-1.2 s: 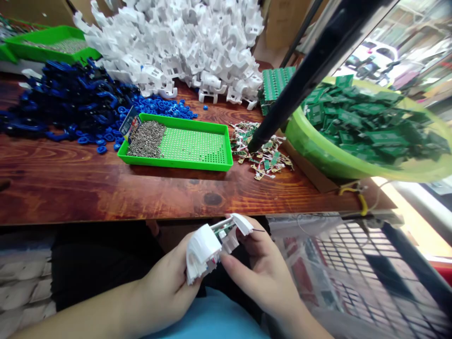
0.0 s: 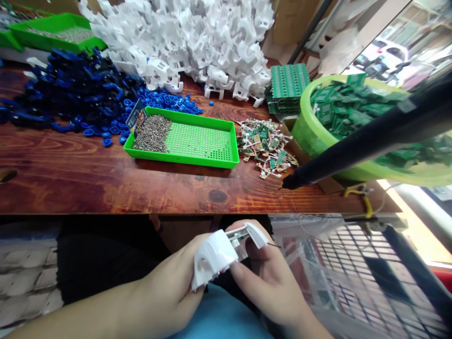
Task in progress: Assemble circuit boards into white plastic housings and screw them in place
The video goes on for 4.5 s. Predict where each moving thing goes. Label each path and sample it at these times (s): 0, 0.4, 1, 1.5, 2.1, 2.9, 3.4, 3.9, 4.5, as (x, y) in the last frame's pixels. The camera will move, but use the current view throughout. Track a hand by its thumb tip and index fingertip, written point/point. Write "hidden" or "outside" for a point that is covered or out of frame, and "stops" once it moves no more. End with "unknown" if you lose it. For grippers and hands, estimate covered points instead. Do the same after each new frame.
white plastic housing with circuit boards: (222, 250) (222, 249) (220, 249) (211, 243) (213, 246) (212, 243) (218, 258) stops
left hand: (199, 274)/(226, 246) (199, 266)/(223, 239) (193, 267)/(217, 239) (196, 266)/(215, 233) (194, 269)/(216, 237) (209, 261)/(216, 223) (219, 308)/(227, 236) (218, 315)/(224, 235) (208, 308)/(226, 241)
right hand: (228, 260)/(228, 234) (221, 263)/(226, 222) (217, 262)/(221, 233) (216, 257)/(218, 217) (214, 257)/(217, 232) (227, 251)/(224, 216) (239, 244)/(230, 218) (238, 240)/(226, 222) (236, 241)/(225, 221)

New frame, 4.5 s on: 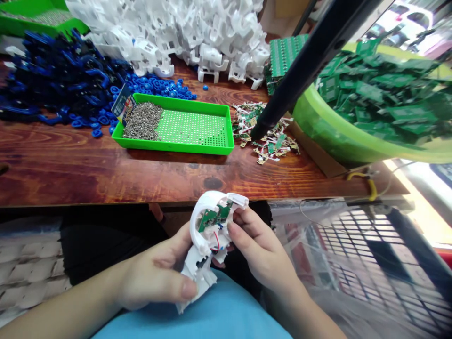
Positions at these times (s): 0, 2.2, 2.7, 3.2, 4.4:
white plastic housing with circuit boards: (210, 240) (195, 241) (176, 272) (167, 220) (155, 282)
left hand: (195, 289)/(219, 227) (170, 301)/(204, 220) (184, 207)/(203, 224) (160, 290)/(179, 211) (175, 243)/(174, 265)
right hand: (229, 225)/(218, 207) (212, 236)/(205, 225) (192, 232)/(195, 234) (193, 226)/(190, 230) (151, 258)/(162, 258)

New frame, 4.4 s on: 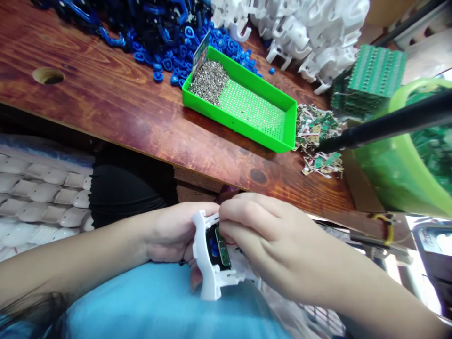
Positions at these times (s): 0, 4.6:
white plastic housing with circuit boards: (218, 254) (220, 233)
left hand: (230, 222)/(235, 244) (202, 233)/(223, 188)
right hand: (233, 232)/(220, 233) (231, 207)/(224, 209)

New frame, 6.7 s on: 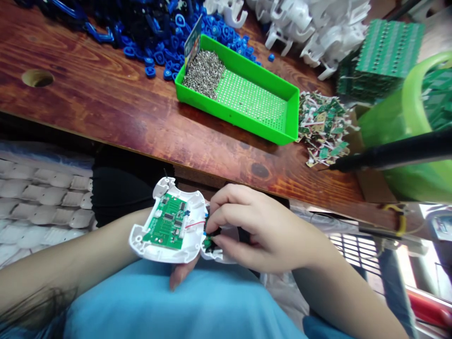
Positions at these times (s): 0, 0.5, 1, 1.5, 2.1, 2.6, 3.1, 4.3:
white plastic housing with circuit boards: (180, 226) (176, 238) (180, 261) (187, 260) (186, 261) (181, 261) (185, 243) (200, 246)
right hand: (223, 240)/(208, 233) (228, 236)/(217, 232) (230, 240)/(223, 237) (221, 246)/(216, 241) (223, 245)/(218, 243) (217, 244)/(214, 243) (226, 235)/(219, 238) (226, 238)/(213, 227)

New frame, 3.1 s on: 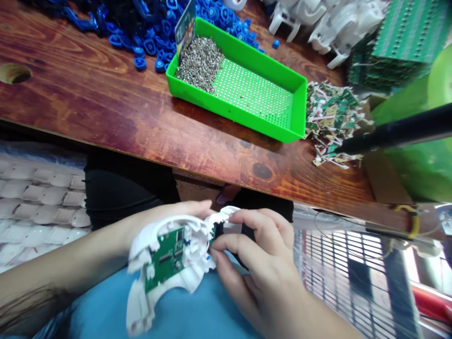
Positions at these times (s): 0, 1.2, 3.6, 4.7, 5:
white plastic housing with circuit boards: (178, 256) (195, 259) (194, 257) (203, 239) (207, 239)
right hand: (224, 246)/(216, 249) (223, 254)/(209, 238) (215, 243)/(205, 231) (219, 233)/(212, 225) (220, 235)/(212, 226)

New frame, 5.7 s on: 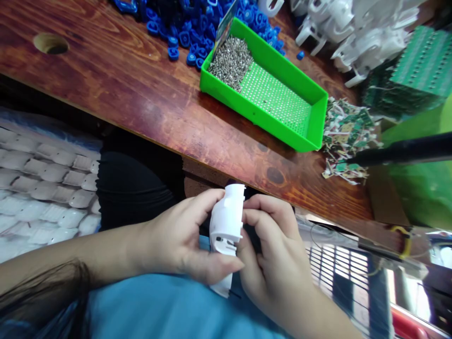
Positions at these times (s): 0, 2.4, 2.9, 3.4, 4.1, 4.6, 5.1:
white plastic housing with circuit boards: (227, 233) hidden hidden (247, 244) (230, 247) (232, 244) (231, 242)
yellow-handled pliers: (405, 235) (433, 239) (424, 246) (406, 245) (334, 242) (314, 233) (318, 232)
right hand: (240, 227)/(235, 220) (405, 237)/(412, 243) (399, 243)/(401, 247) unknown

